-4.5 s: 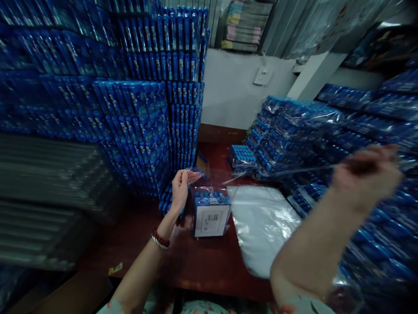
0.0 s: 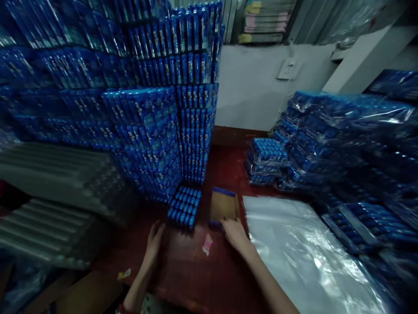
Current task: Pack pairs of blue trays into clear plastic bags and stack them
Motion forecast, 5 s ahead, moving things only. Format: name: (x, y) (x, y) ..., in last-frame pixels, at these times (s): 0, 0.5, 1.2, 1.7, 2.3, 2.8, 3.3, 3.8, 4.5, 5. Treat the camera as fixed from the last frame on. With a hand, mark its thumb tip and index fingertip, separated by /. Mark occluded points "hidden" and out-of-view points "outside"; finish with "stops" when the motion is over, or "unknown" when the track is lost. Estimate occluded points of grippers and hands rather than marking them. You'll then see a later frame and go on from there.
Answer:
blue-edged cardboard tray: (223, 208) (222, 256) (222, 256) (227, 286) (219, 281) (222, 285) stops
block of blue packs: (185, 206) (184, 206) (229, 226) (221, 251) stops
clear plastic bag: hidden hidden hidden hidden (312, 265) (304, 262) (284, 243) (272, 234) (255, 224) (239, 217)
right hand: (225, 224)/(219, 221) (190, 183)/(188, 188) (235, 200)/(232, 200) (226, 217)/(223, 218) (292, 281)/(295, 271) (297, 279)/(299, 281) (305, 247)/(305, 261) (300, 234)/(302, 247) (281, 231)/(277, 217) (256, 214)/(257, 213)

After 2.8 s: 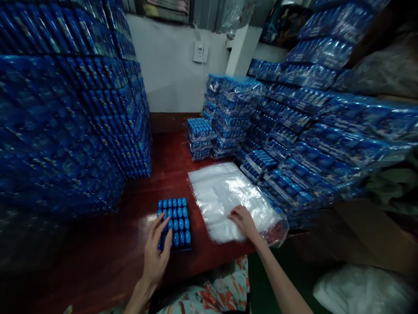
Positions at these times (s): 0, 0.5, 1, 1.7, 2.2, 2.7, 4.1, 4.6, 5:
block of blue packs: (174, 223) (174, 223) (174, 223) (174, 223) (174, 223) (174, 223) (180, 261) (178, 257) (178, 257)
clear plastic bag: (232, 202) (216, 196) (209, 193) (194, 191) (180, 191) (170, 160) (172, 202) stops
left hand: (170, 233)/(170, 218) (224, 217)/(228, 192) (219, 198)/(228, 185) (203, 185)/(203, 185) (186, 190)/(180, 192) (139, 151)/(140, 154) (159, 231)/(157, 236) (159, 237)/(161, 239) (157, 226)/(157, 226)
right hand: (229, 216)/(231, 216) (228, 192)/(230, 201) (225, 185)/(226, 193) (208, 188)/(207, 179) (191, 183)/(193, 182) (196, 151)/(195, 149) (197, 222)/(196, 214) (196, 225)/(194, 222) (191, 215)/(191, 211)

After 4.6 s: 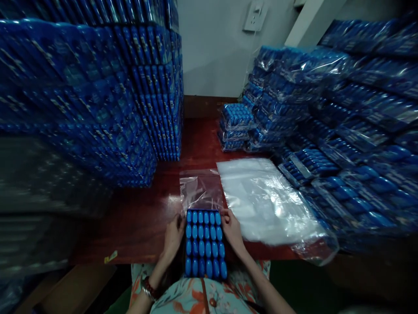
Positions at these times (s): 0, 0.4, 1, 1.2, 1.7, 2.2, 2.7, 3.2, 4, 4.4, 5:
blue-edged cardboard tray: hidden hidden hidden hidden hidden hidden hidden hidden (192, 198) (185, 195) (183, 194)
block of blue packs: (205, 243) (205, 243) (205, 243) (205, 243) (205, 243) (205, 243) (194, 228) (193, 213) (190, 183) (181, 179) (178, 180)
clear plastic bag: (201, 191) (201, 189) (200, 189) (197, 190) (195, 199) (198, 225) (191, 222) (195, 212) (192, 172) (187, 171) (181, 172)
left hand: (185, 217)/(186, 220) (184, 207)/(184, 207) (183, 204)/(183, 207) (182, 206)/(183, 211) (182, 230)/(181, 238) unknown
right hand: (222, 216)/(220, 212) (219, 205)/(217, 201) (200, 204)/(199, 201) (199, 207)/(201, 205) (221, 221)/(218, 225) (231, 282)/(224, 262) (222, 244)/(218, 249) (216, 231)/(219, 241) (224, 152)/(225, 155) (180, 156)/(171, 150) (229, 95)/(222, 100)

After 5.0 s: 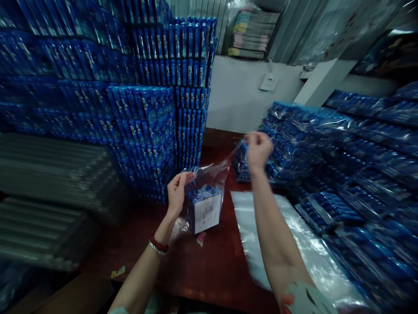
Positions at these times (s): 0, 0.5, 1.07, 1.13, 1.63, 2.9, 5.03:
blue-edged cardboard tray: (207, 213) (205, 214) (212, 214) (212, 215) (204, 217) (206, 259) hidden
block of blue packs: (204, 199) (202, 199) (201, 202) (201, 202) (197, 203) (263, 141) (263, 141)
clear plastic bag: (206, 192) (205, 193) (208, 204) (208, 204) (201, 210) (209, 236) hidden
left hand: (187, 173)/(193, 173) (186, 173)/(191, 174) (202, 230)/(212, 228) (202, 233)/(212, 229) (188, 229)/(196, 227) (181, 210)/(187, 214) (180, 190)/(179, 186)
right hand: (254, 137)/(248, 139) (212, 207)/(197, 194) (237, 187)/(227, 185) (230, 185)/(225, 187) (221, 192)/(217, 196) (238, 230)/(232, 234) (209, 215)/(201, 213)

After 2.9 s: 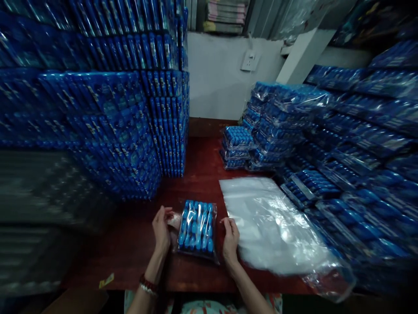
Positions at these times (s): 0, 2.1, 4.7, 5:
left hand: (166, 209)/(173, 212) (159, 190)/(159, 185) (206, 215)/(196, 199) (195, 217)/(193, 204)
right hand: (226, 220)/(220, 223) (193, 211)/(187, 209) unknown

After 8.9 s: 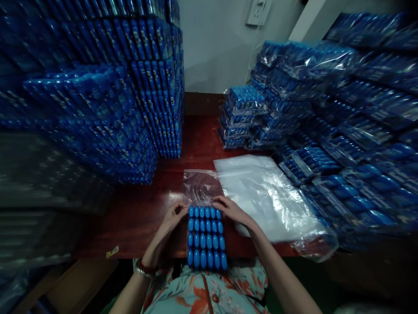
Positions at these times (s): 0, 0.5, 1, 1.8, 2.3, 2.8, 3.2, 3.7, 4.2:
block of blue packs: (206, 237) (206, 237) (207, 238) (204, 243) (204, 246) (209, 240) (206, 243) (197, 201) (189, 187)
clear plastic bag: (202, 188) (205, 214) (201, 217) (201, 225) (198, 224) (205, 230) (206, 234) (198, 193) (192, 175)
left hand: (189, 207)/(185, 210) (179, 258)/(186, 259) (183, 241)/(178, 220) (185, 229)/(189, 229) (186, 238)/(188, 237) (185, 250)/(185, 254) (181, 268)/(187, 266) (178, 191)/(179, 177) (173, 159)/(175, 160)
right hand: (216, 203)/(215, 203) (235, 257)/(227, 259) (226, 233)/(225, 215) (220, 224)/(215, 227) (220, 223)/(216, 225) (232, 256)/(229, 244) (236, 272)/(224, 267) (224, 184)/(226, 192) (209, 150)/(214, 155)

